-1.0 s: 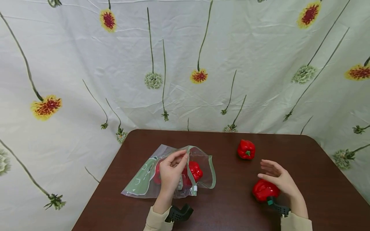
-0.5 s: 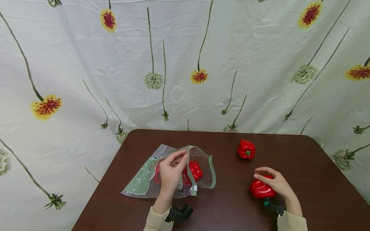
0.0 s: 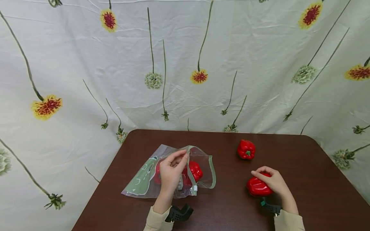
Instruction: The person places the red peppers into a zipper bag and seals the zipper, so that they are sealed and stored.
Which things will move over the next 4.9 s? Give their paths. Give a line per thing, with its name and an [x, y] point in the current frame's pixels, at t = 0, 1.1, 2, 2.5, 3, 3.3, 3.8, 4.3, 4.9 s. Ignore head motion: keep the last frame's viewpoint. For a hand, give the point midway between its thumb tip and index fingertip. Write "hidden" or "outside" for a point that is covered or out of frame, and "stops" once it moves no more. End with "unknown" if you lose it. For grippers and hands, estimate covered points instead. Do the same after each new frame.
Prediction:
red bell pepper: [260, 186] [243, 175] [222, 172] [214, 172] [205, 174] [204, 174] [202, 175] [198, 168] [192, 165]
right hand: [246, 171] [233, 160] [214, 157] [207, 157] [200, 159] [195, 163] [194, 172] [192, 167] [190, 165]

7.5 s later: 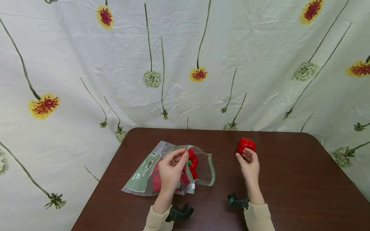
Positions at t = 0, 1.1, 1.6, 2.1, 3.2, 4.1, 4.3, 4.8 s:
red bell pepper: [246, 147] [246, 147] [247, 147] [248, 147] [242, 152] [231, 149] [228, 150] [225, 154]
right hand: [234, 151] [241, 154] [240, 150] [240, 148] [238, 152] [231, 150] [229, 151] [227, 154]

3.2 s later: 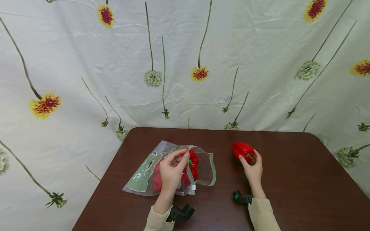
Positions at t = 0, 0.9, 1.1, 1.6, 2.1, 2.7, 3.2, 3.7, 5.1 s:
red bell pepper: [243, 152] [233, 149] [230, 150] [226, 154] [217, 160] [203, 169] [200, 169] [196, 168] [191, 172]
right hand: [239, 152] [233, 150] [231, 151] [228, 154] [219, 159] [204, 168] [201, 169] [195, 170] [206, 153]

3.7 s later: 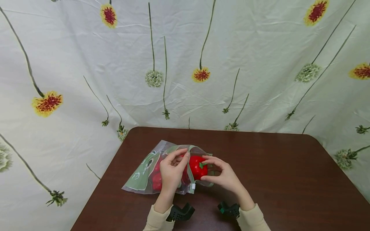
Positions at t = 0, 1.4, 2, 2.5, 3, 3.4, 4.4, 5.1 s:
clear zipper bag with green print: [167, 169] [167, 168] [168, 167] [170, 167] [180, 162] [186, 159] [188, 162] [188, 162]
red bell pepper: [197, 167] [192, 172] [192, 173] [192, 179] [201, 179] [199, 176] [198, 182] [198, 182]
left hand: [181, 151] [181, 152] [183, 152] [186, 154] [186, 156] [181, 156] [168, 166] [173, 193]
right hand: [195, 170] [206, 154] [199, 150] [202, 151] [215, 151] [218, 151] [217, 166] [199, 195]

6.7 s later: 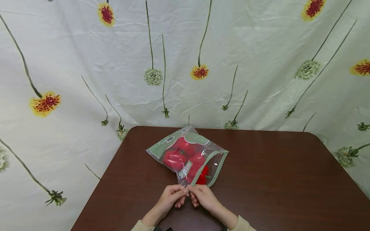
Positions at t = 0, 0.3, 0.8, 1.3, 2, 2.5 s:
red bell pepper: [198, 175] [199, 173] [197, 168] [197, 167] [196, 165] [194, 165]
left hand: [180, 193] [179, 193] [178, 192] [177, 191] [168, 186] [162, 182]
right hand: [184, 191] [187, 188] [193, 182] [197, 177] [211, 167] [221, 163]

